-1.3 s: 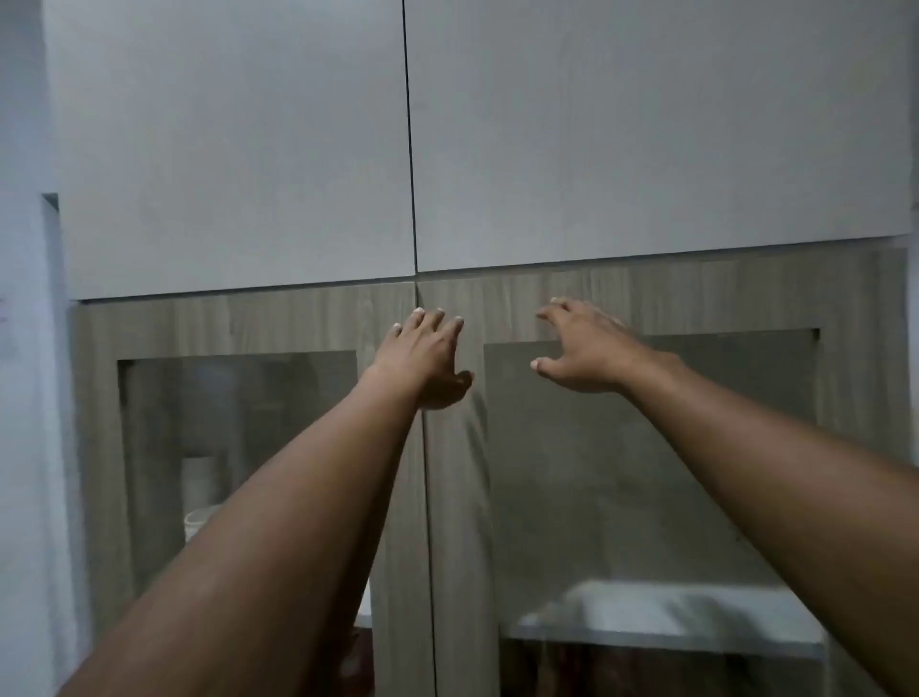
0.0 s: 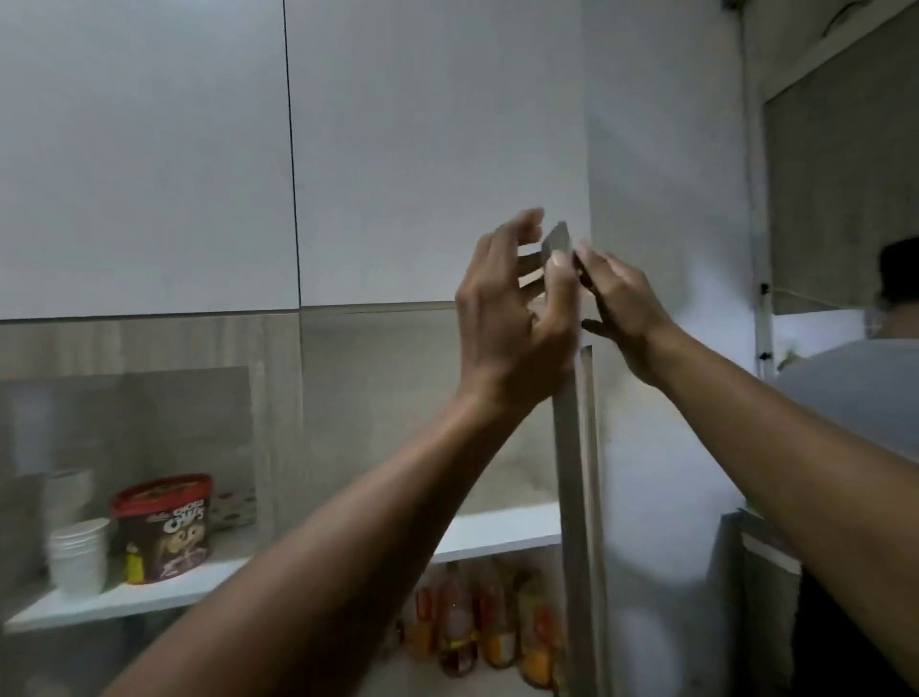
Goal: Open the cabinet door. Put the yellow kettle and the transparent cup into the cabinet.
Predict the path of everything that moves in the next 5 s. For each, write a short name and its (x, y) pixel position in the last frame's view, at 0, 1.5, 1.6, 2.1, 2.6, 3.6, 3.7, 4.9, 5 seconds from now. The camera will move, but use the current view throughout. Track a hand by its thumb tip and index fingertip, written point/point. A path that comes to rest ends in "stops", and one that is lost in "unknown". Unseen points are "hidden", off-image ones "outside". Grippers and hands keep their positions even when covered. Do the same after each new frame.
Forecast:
wooden cabinet door with glass panel: (577, 496) (796, 579) (626, 441) stops
yellow plastic kettle: hidden hidden hidden outside outside outside outside (493, 450) (498, 448)
transparent cup with green lid: hidden hidden hidden outside outside outside outside (452, 454) (460, 450)
left hand: (553, 252)/(542, 216) (703, 500)/(704, 436) (605, 509)/(606, 446) outside outside outside outside (455, 453)/(452, 457) (462, 448)/(458, 454)
right hand: (577, 239)/(551, 260) (783, 462)/(789, 399) (674, 476)/(676, 424) (125, 597)/(140, 554) outside outside outside (503, 434)/(503, 442) (507, 433)/(510, 440)

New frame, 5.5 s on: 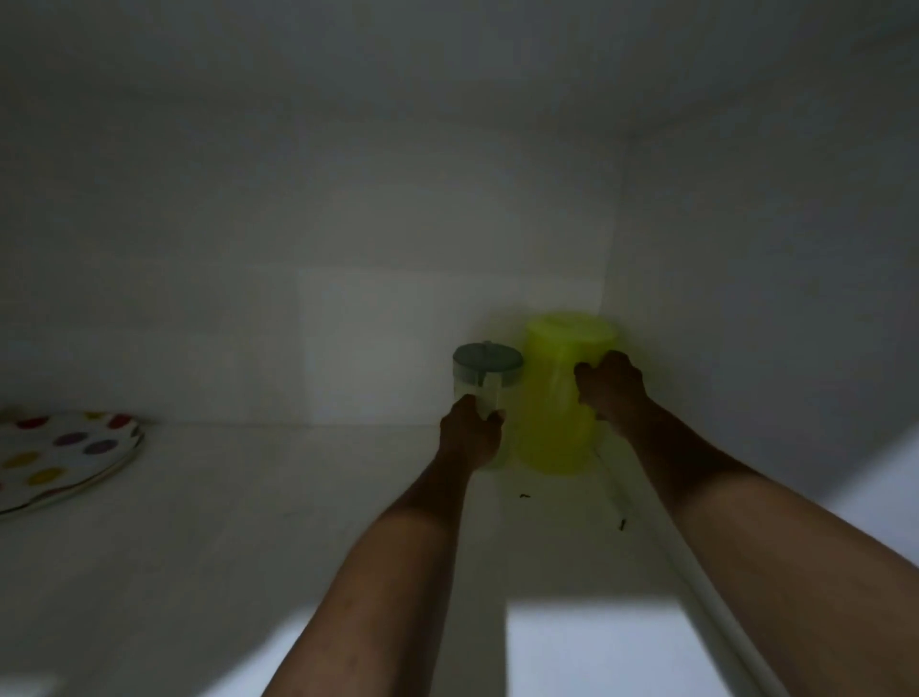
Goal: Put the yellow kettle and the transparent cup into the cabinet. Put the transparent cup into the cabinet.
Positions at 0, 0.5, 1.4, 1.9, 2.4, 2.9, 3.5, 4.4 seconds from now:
transparent cup with green lid: hidden hidden hidden hidden hidden hidden (390, 569) (406, 399)
transparent cup with green lid: hidden hidden hidden hidden hidden hidden (209, 634) (339, 400)
left hand: (503, 405)/(478, 402) (458, 453)/(410, 423) unknown
right hand: (579, 368)/(590, 376) (548, 391)/(577, 371) unknown

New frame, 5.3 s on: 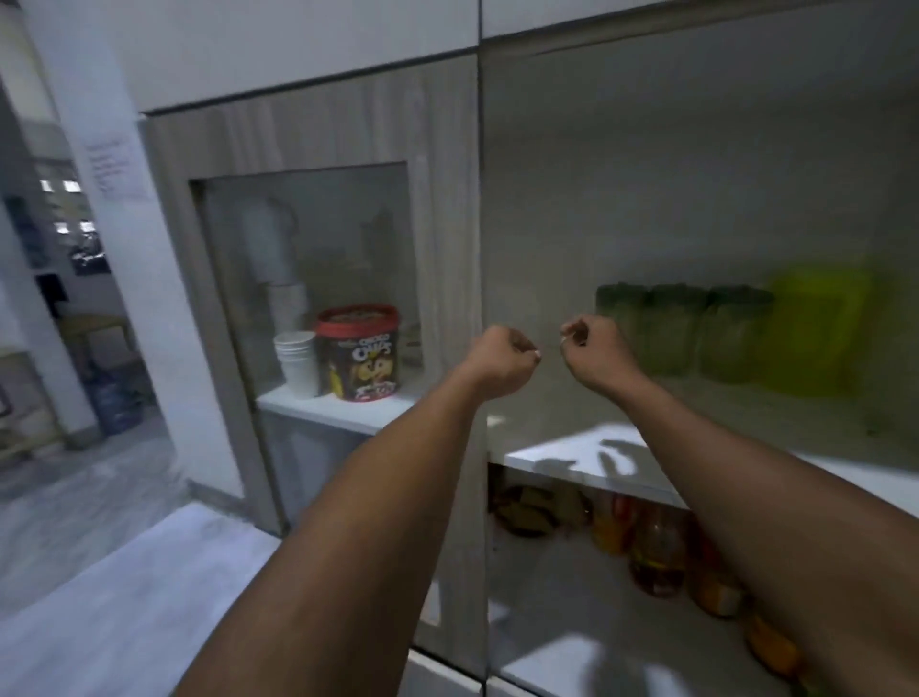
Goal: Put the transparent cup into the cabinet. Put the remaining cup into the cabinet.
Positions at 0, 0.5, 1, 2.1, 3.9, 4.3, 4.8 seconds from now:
transparent cup with green lid: outside outside outside outside (572, 324) stops
transparent cup with green lid: outside outside outside outside (526, 324) stops
left hand: (535, 355)/(530, 368) outside outside outside (527, 313)/(533, 314) (525, 299)/(511, 314) (565, 305)/(526, 298)
right hand: (563, 343)/(558, 340) outside outside outside (571, 304)/(564, 320) (570, 297)/(568, 320) (583, 314)/(591, 319)

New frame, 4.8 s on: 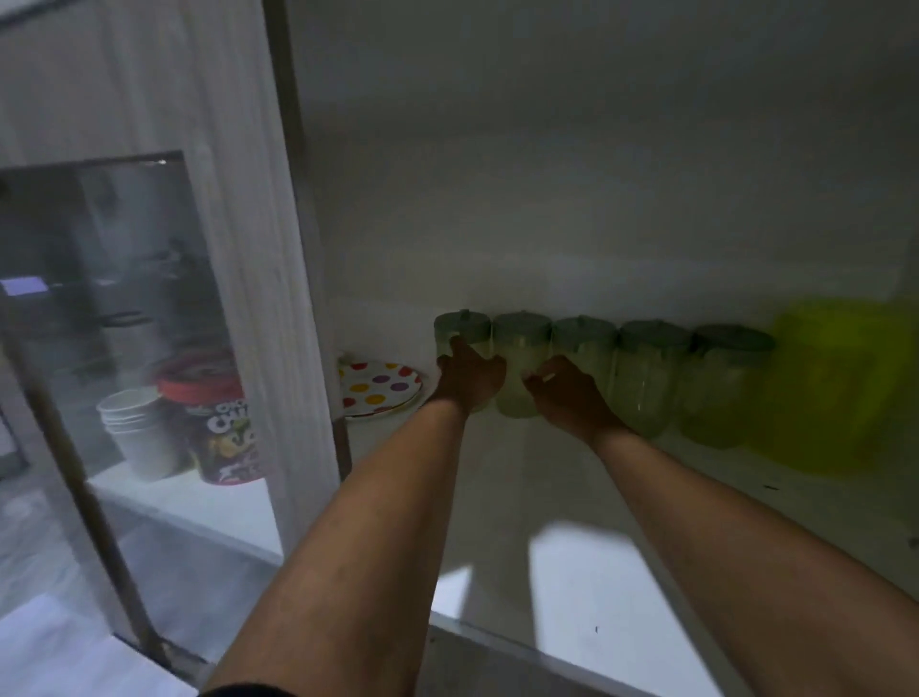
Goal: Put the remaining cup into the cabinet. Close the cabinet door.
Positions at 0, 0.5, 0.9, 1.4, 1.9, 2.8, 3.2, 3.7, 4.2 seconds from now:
left hand: (500, 357)/(453, 343) (503, 516)/(462, 446) outside/(586, 533) unknown
right hand: (524, 371)/(539, 372) (536, 543)/(569, 512) outside unknown

